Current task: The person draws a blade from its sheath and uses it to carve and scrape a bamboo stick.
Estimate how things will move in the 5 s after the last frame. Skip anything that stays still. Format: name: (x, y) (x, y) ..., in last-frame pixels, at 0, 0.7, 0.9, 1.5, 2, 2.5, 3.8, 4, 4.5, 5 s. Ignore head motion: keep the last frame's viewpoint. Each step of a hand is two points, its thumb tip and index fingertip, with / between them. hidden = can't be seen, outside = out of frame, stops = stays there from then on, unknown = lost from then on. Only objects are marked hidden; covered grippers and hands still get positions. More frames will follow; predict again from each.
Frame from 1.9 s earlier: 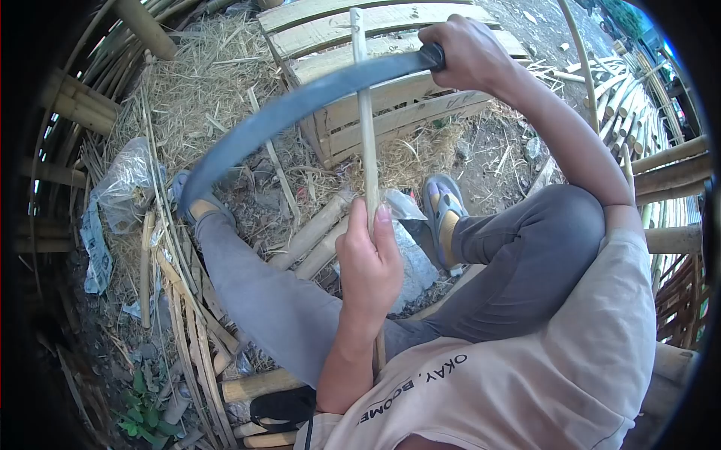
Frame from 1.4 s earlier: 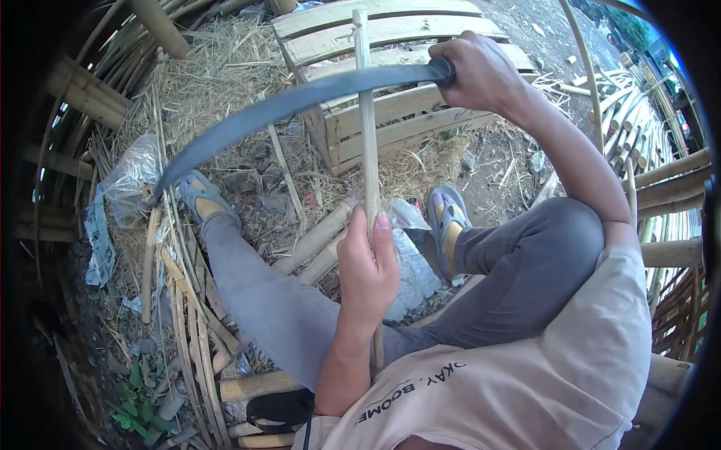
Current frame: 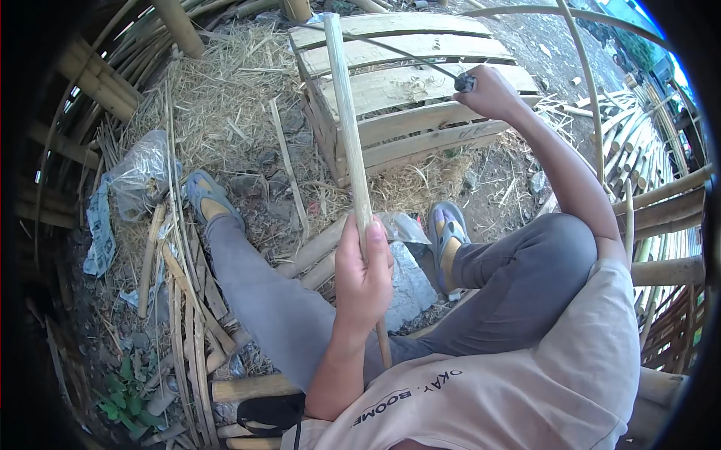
dark steel machete: (392, 48) (311, 91) (300, 131) (304, 167) (297, 191) (307, 106) (334, 85) (345, 42) (296, 73) (313, 62)
carved bamboo stick: (359, 191) (360, 217) (368, 216) (366, 212) (358, 208) (366, 215) (361, 210) (362, 209) (356, 212) (375, 217)
left hand: (373, 222)/(386, 235) (358, 202)/(373, 198) (368, 203)/(383, 204) (369, 196)/(379, 218) (366, 202)/(374, 220) (369, 205)/(381, 229) (367, 207)/(371, 227) (368, 210)/(376, 231) (359, 203)/(369, 222) (382, 216)/(385, 236)
right hand: (460, 95)/(461, 90) (409, 154)/(442, 146) (408, 168)/(439, 157) (412, 165)/(417, 157) (414, 144)/(410, 133) (426, 105)/(427, 104) (447, 89)/(443, 80) (456, 66)/(452, 59) (419, 92)/(418, 86) (433, 80)/(427, 72)

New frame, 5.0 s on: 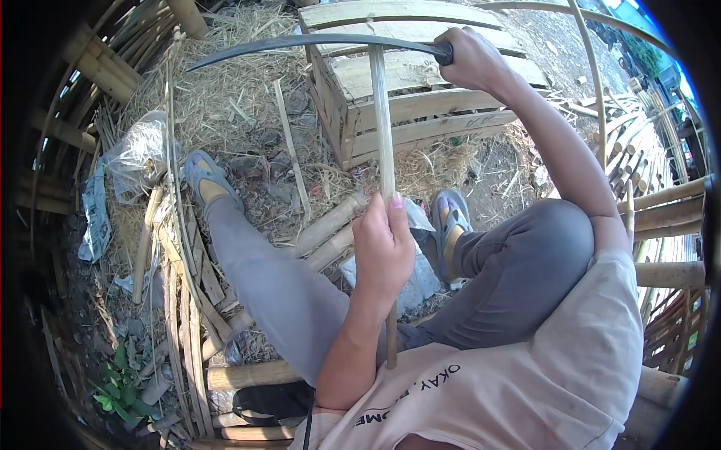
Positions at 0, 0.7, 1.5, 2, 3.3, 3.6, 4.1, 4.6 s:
dark steel machete: (327, 38) (345, 64) (343, 51) (511, 9) (313, 150) (352, 60) (320, 136) (358, 52)
carved bamboo stick: (389, 197) (393, 196) (399, 197) (405, 198) (380, 189) (406, 199) (387, 203) (400, 202)
left hand: (396, 196)/(398, 218) (397, 180)/(402, 202) (408, 198)/(405, 217) (413, 200)/(414, 218) (388, 185)/(397, 211) (414, 197)/(416, 217) (392, 179)/(396, 202) (410, 201)/(408, 223)
right hand: (449, 64)/(443, 56) (446, 88)/(449, 77) (466, 75)/(461, 64) (516, 29)/(520, 31) (444, 120)/(440, 107) (474, 82)/(470, 76) (444, 135)/(437, 126) (470, 88)/(466, 82)

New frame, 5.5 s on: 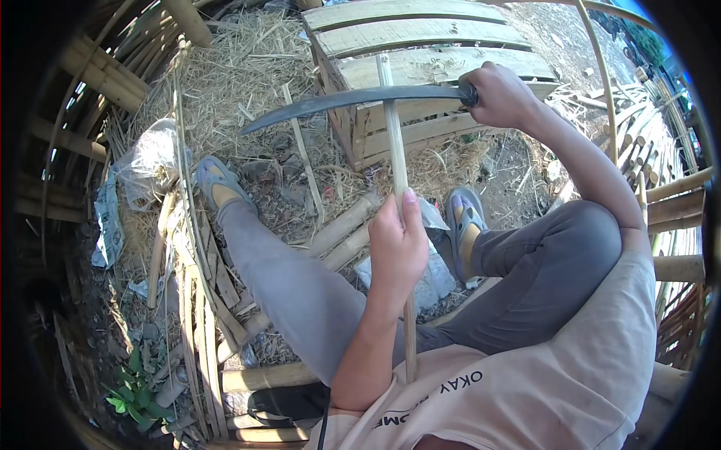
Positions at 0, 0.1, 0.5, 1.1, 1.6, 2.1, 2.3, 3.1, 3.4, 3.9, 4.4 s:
dark steel machete: (360, 96) (368, 136) (375, 123) (368, 14) (336, 89) (346, 89) (359, 64) (365, 46) (365, 56) (358, 8) (382, 15)
carved bamboo stick: (403, 208) (420, 212) (389, 188) (367, 198) (411, 195) (412, 197) (419, 201) (414, 205) (408, 181) (393, 189) (406, 185)
left hand: (413, 193)/(418, 221) (425, 197)/(426, 225) (401, 201)/(407, 228) (377, 202)/(391, 223) (427, 226)/(425, 237) (425, 219)/(428, 237) (429, 217)/(430, 243) (435, 228)/(434, 252) (424, 221)/(430, 251) (401, 209)/(416, 234) (412, 205)/(425, 230)
right hand: (477, 103)/(469, 95) (478, 100)/(469, 91) (488, 105)/(479, 99) (434, 72)/(473, 81) (476, 81)/(468, 73) (481, 88)/(478, 81) (487, 85)/(485, 79) (487, 79)/(481, 73) (485, 87)/(478, 81) (454, 90)/(484, 91) (456, 100)/(484, 105)

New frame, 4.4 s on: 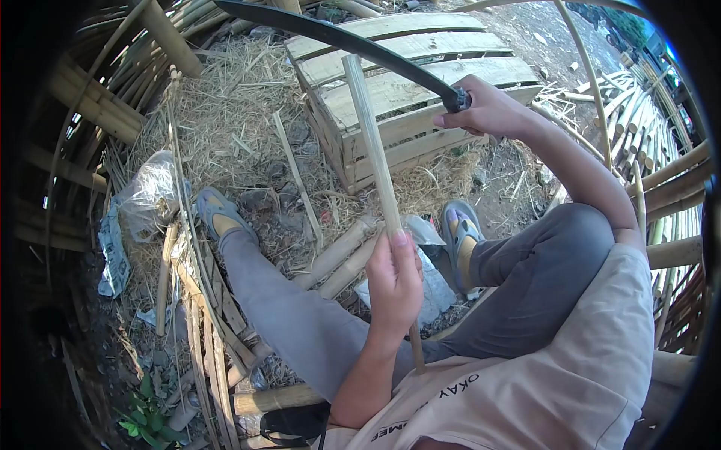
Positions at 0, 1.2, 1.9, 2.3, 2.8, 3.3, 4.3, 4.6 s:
dark steel machete: (355, 45) (319, 162) (330, 220) (330, 124) (321, 204) (332, 213) (360, 63) (501, 23)
carved bamboo stick: (390, 211) (381, 219) (378, 214) (396, 217) (382, 216) (386, 219) (382, 226) (393, 232)
left hand: (397, 230)/(412, 253) (377, 218)/(397, 233) (384, 217)/(397, 238) (404, 224)/(415, 245) (387, 209)/(397, 230) (396, 217)/(398, 235) (396, 234)/(402, 252) (401, 234)/(406, 249)
right hand: (434, 122)/(463, 123) (433, 172)/(453, 157) (439, 158)/(434, 146) (456, 116)/(452, 109) (439, 158)/(429, 145) (437, 148)/(433, 138) (468, 67)/(465, 67) (500, 38)/(499, 38)

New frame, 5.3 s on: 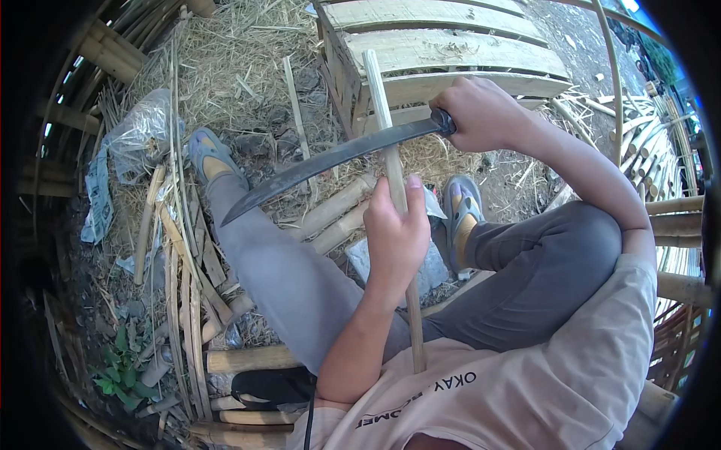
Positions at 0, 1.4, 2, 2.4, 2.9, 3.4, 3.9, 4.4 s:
dark steel machete: (338, 155) (477, 20) (326, 118) (423, 25) (407, 48) (417, 57) (463, 47) (464, 53)
carved bamboo stick: (399, 202) (390, 197) (398, 207) (397, 187) (365, 98) (405, 98) (454, 82) (443, 91)
left hand: (413, 175)/(413, 194) (416, 186)/(409, 194) (418, 183)/(411, 196) (399, 172)/(409, 176) (348, 79)/(357, 74) (374, 84)/(393, 69) (320, 178)/(307, 180) (323, 180)/(311, 183)
right hand: (454, 125)/(449, 116) (516, 63)/(518, 58) (445, 122)/(459, 111) (469, 98)/(484, 106) (455, 146)/(437, 147) (470, 174)/(460, 169) (485, 154)/(479, 150) (486, 160)/(479, 153)

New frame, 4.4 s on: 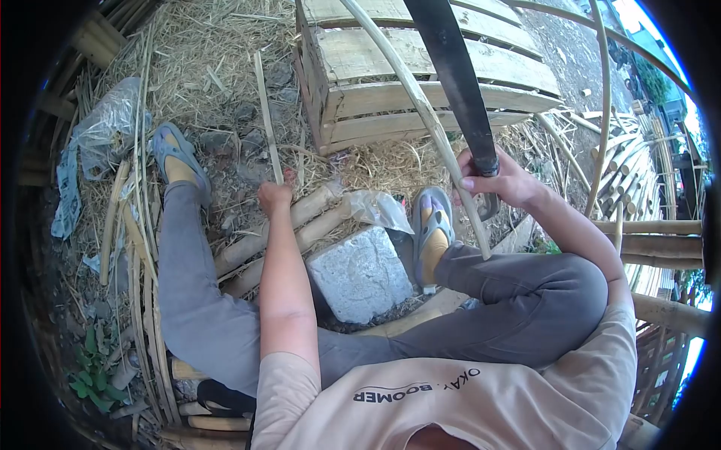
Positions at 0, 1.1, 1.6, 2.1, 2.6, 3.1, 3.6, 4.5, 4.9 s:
dark steel machete: (453, 62) (453, 75) (457, 72) (408, 51) (353, 102) (354, 133) (349, 116) (328, 139) (330, 141)
carved bamboo stick: (422, 103) (428, 122) (435, 127) (396, 135) (371, 173) (396, 185) (396, 186) (400, 195) (403, 196)
flat bamboo strip: (267, 118) (230, 147) (272, 229) (280, 232) stops
left hand: (287, 185)/(275, 187) (263, 175)/(267, 181) (351, 282)/(322, 271) (425, 202)/(427, 203) (378, 219)/(385, 244) (391, 242)/(403, 274) (390, 249)/(402, 279) (384, 260)/(396, 292) (388, 254)/(399, 287)
right hand: (462, 185)/(455, 176) (461, 177)/(452, 173) (457, 173)/(447, 165) (414, 172)/(408, 171) (446, 165)/(465, 155) (466, 157)/(477, 140) (482, 134)/(472, 122) (465, 147)/(456, 132) (467, 142)/(458, 127)

